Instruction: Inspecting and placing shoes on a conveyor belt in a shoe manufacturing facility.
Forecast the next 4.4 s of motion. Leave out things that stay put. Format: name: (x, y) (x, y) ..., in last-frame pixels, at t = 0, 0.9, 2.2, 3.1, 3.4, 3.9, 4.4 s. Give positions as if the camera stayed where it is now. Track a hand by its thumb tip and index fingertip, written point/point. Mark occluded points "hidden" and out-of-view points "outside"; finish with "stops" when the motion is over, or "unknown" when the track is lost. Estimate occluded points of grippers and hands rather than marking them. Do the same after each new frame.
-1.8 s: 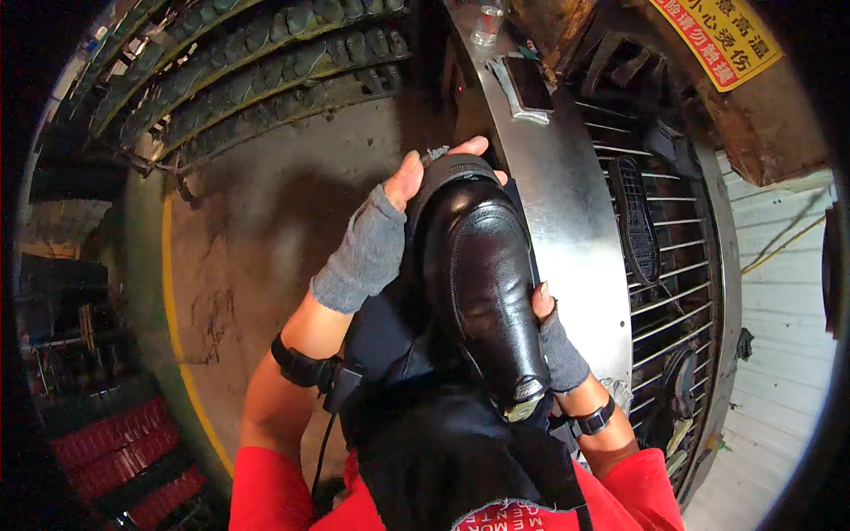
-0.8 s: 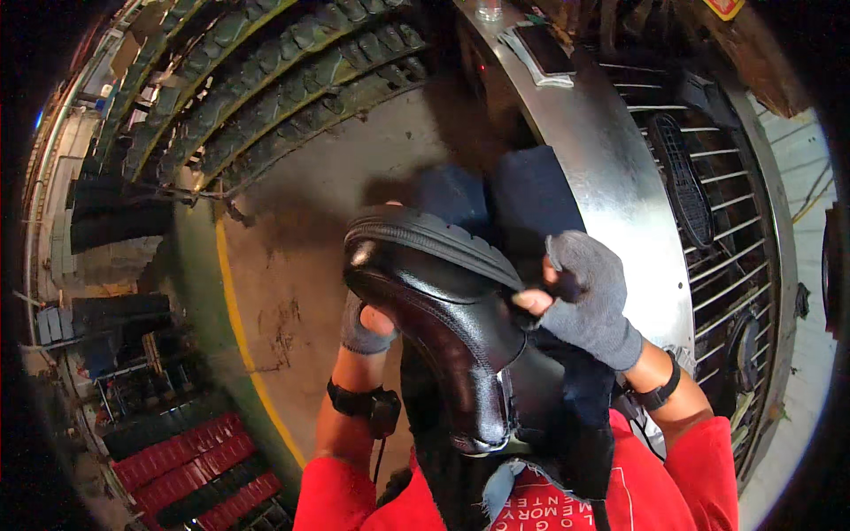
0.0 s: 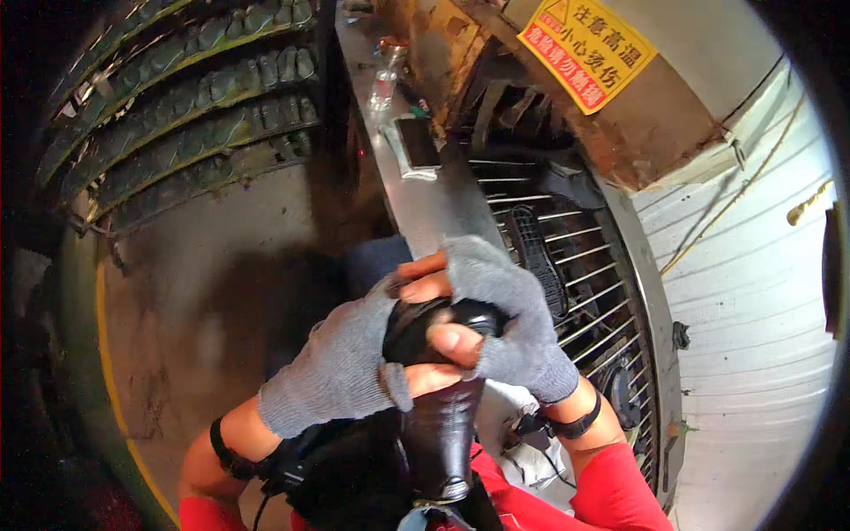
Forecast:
black leather shoe upper on a last: (441, 392) (416, 347) (353, 290) (347, 227) (419, 283) (627, 354) (623, 393)
black rubber sole: (405, 319) (383, 305) (380, 395) (362, 305) (417, 379) (587, 355) (599, 362)
black rubber sole: (535, 263) (535, 263) (535, 263) (535, 263) (535, 263) (535, 263) (556, 261)
left hand: (455, 374)/(430, 276) (428, 389)/(352, 308) (358, 403)/(358, 355) (360, 327)/(343, 257) (418, 394)/(423, 276) (360, 371)/(378, 341) (343, 323)/(354, 316)
right hand: (438, 347)/(417, 293) (473, 372)/(469, 324) (406, 396)/(407, 359) (373, 281)/(362, 250) (482, 295)/(437, 293) (617, 370)/(619, 375) (539, 288)/(572, 265)

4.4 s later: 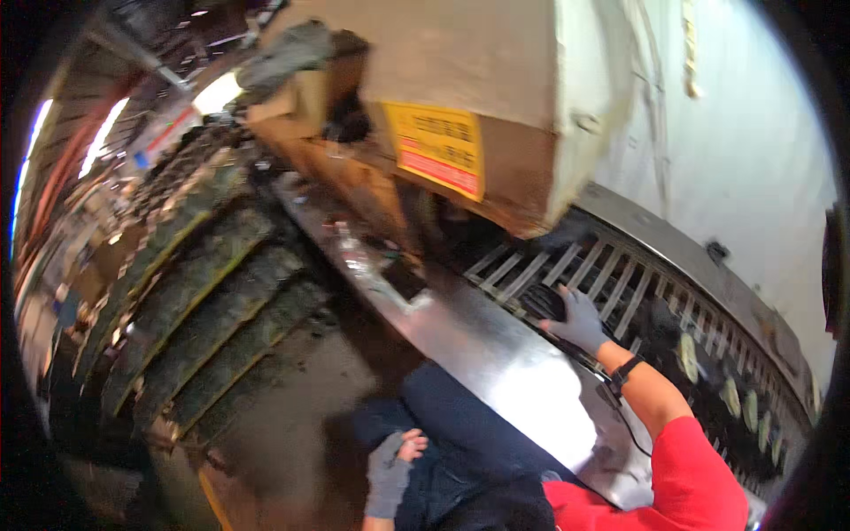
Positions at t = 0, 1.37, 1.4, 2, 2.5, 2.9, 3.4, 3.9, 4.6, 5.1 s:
black leather shoe upper on a last: (558, 236) (547, 245) (545, 246) (607, 295) (627, 308) (512, 389) (463, 424) (496, 395) (458, 432) (449, 436)
black rubber sole: (547, 305) (447, 432) (447, 433) (448, 433) (457, 431) (449, 464) (441, 470) (405, 425) (381, 387) (396, 384)
left hand: (414, 439)/(422, 430) (444, 441)/(446, 432) (445, 441)/(447, 432) (446, 437)/(448, 425) (438, 437)/(428, 427) (441, 391)/(411, 364) (391, 381)/(405, 362) (357, 393)/(375, 366) (344, 385)/(381, 354) (353, 394)/(393, 359)
right hand: (557, 328)/(573, 291) (543, 251)/(538, 229) (548, 251)/(540, 228) (621, 314)/(613, 301) (622, 307)/(624, 303) (543, 424)/(537, 389) (486, 411)/(474, 433) (509, 374)/(488, 392) (476, 403)/(451, 427) (475, 403)/(454, 427)

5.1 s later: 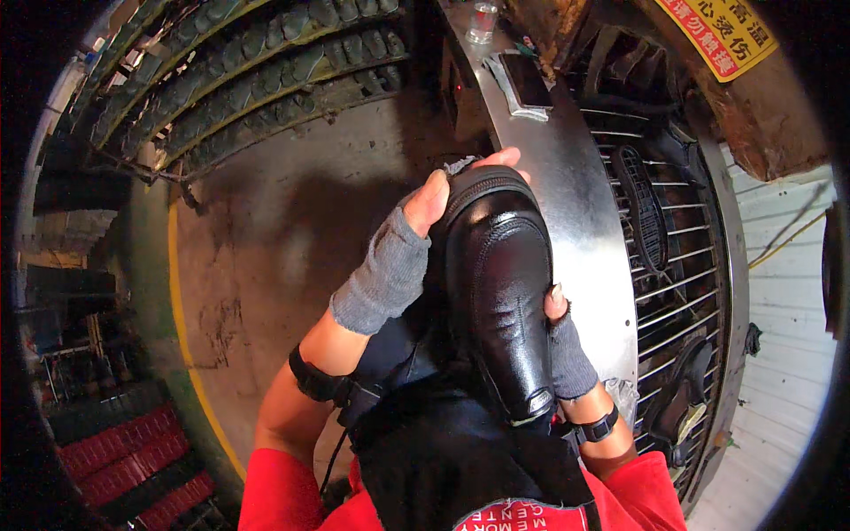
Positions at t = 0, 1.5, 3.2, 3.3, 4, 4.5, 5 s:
black leather shoe upper on a last: (502, 299) (659, 429) (461, 180) (468, 173) (466, 175) (474, 167) (541, 305)
black rubber sole: (475, 186) (523, 291) (470, 293) (471, 293) (478, 269) (478, 305) (460, 274)
left hand: (434, 162)/(500, 150) (559, 357)/(558, 231) (467, 265)/(440, 207) (468, 282)/(445, 223) (466, 253)/(449, 211) (470, 329)/(455, 197) (502, 310)/(537, 209)
right hand: (562, 279)/(498, 282) (565, 335)/(561, 261) (491, 239)/(485, 212) (496, 256)/(490, 223) (494, 254)/(499, 218) (496, 298)/(484, 214) (594, 311)/(544, 283)

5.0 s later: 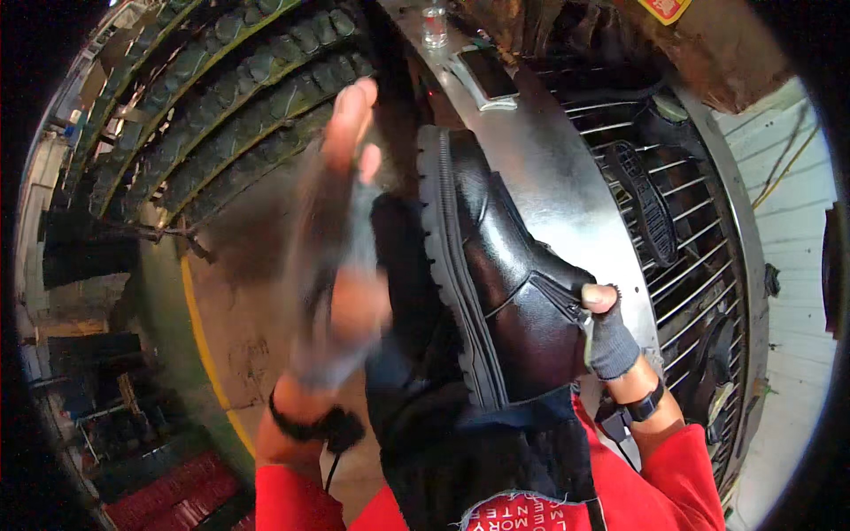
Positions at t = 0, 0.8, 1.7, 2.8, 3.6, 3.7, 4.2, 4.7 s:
black leather shoe upper on a last: (511, 285) (520, 299) (711, 352) stops
black rubber sole: (452, 272) (490, 308) (705, 306) hidden hidden hidden hidden hidden
black leather shoe upper on a last: (664, 122) (664, 122) (664, 122) hidden (688, 188) (689, 201) (694, 225) (537, 273)
black rubber sole: (643, 202) (643, 202) (637, 180) (474, 265) (478, 265) (478, 263) (488, 266) (469, 335)
black rubber sole: hidden hidden hidden (607, 148) (624, 178) stops
left hand: (471, 298)/(482, 195) (498, 203)/(487, 172) (454, 262)/(462, 258) (468, 278)/(472, 265) (467, 276)/(470, 260) (469, 274)/(472, 257) (466, 272)/(463, 257) (477, 203)/(477, 177)
right hand: (586, 281)/(534, 264) (565, 280)/(518, 283) (631, 217)/(662, 180) (610, 194)/(614, 192) (699, 224)/(690, 208) (700, 250)/(696, 235) (696, 233)/(692, 230) (592, 324)/(574, 275)

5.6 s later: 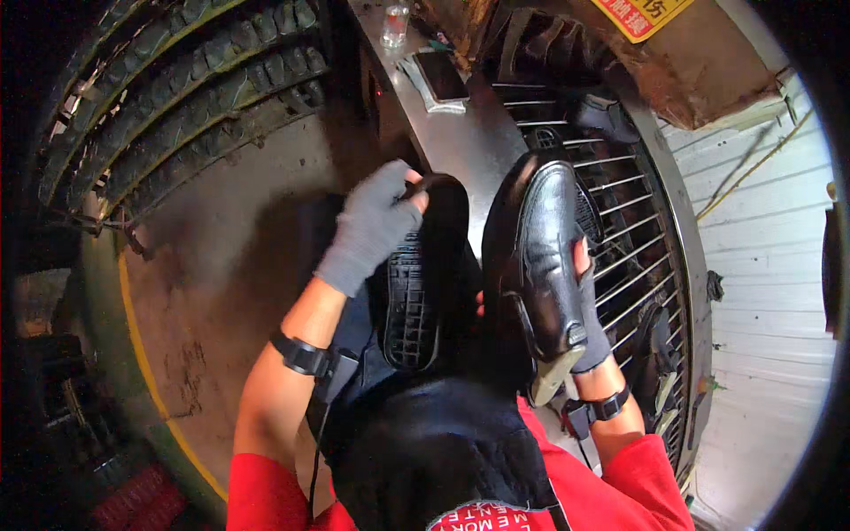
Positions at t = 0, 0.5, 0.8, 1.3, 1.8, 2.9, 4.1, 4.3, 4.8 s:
black leather shoe upper on a last: (534, 265) (475, 262) (423, 289) (419, 300) (337, 346) (463, 291) (436, 289) (421, 276) (388, 248)
black rubber sole: (418, 279) (365, 245) (379, 182) (389, 195) (317, 237) (389, 202) (405, 294) (394, 279) (422, 370)
left hand: (424, 201)/(415, 173) (292, 157)/(363, 133) (328, 153)/(399, 140) (336, 167)/(413, 159) (262, 344)/(252, 202) (466, 270)/(388, 161) (389, 336)/(419, 307) (363, 317)/(383, 295) (401, 377)/(401, 313)
right hand: (584, 240)/(508, 252) (538, 235)/(458, 253) (481, 266)/(422, 275) (488, 271)/(422, 288) (396, 309)/(409, 329) (520, 341)/(512, 179) (438, 260)/(434, 210) (428, 238)/(426, 202) (452, 361)/(437, 304)

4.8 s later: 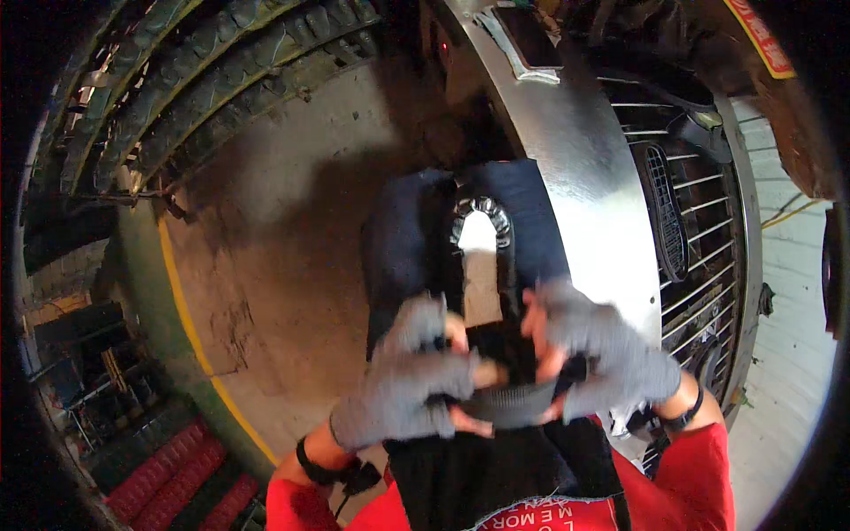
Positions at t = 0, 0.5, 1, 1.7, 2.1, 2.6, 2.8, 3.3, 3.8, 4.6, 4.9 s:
black leather shoe upper on a last: (482, 272) (475, 187) (483, 216) (703, 313) (729, 350) (729, 350) hidden hidden hidden hidden hidden
black rubber sole: (507, 405) (482, 219) (497, 282) (688, 311) (722, 341) (722, 341) hidden hidden hidden hidden hidden
black rubber sole: (661, 212) (661, 212) (661, 212) (661, 212) (670, 221) (538, 293) (485, 261) (492, 270) (485, 269) stops
black leather shoe upper on a last: (704, 135) (704, 135) (704, 135) (704, 135) (704, 135) (704, 135) (704, 135) (704, 135) (707, 186) (689, 264) (592, 325)
left hand: (484, 406)/(492, 344) (481, 269)/(462, 214) (476, 336)/(458, 205) (503, 330)/(532, 304) (453, 284)/(461, 270) (464, 250)/(486, 245) (485, 265)/(486, 246) (491, 262)/(488, 253) (475, 265)/(477, 255) (447, 263)/(435, 229) (533, 231)/(490, 150)
right hand: (541, 401)/(532, 340) (509, 264)/(512, 213) (516, 307)/(489, 210) (704, 321)/(700, 326) (662, 264)/(691, 241) (602, 278)/(600, 203) (641, 138)/(646, 124) (672, 149)/(680, 123) (705, 201)/(707, 180) (696, 275)/(693, 257) (605, 357)/(613, 284)

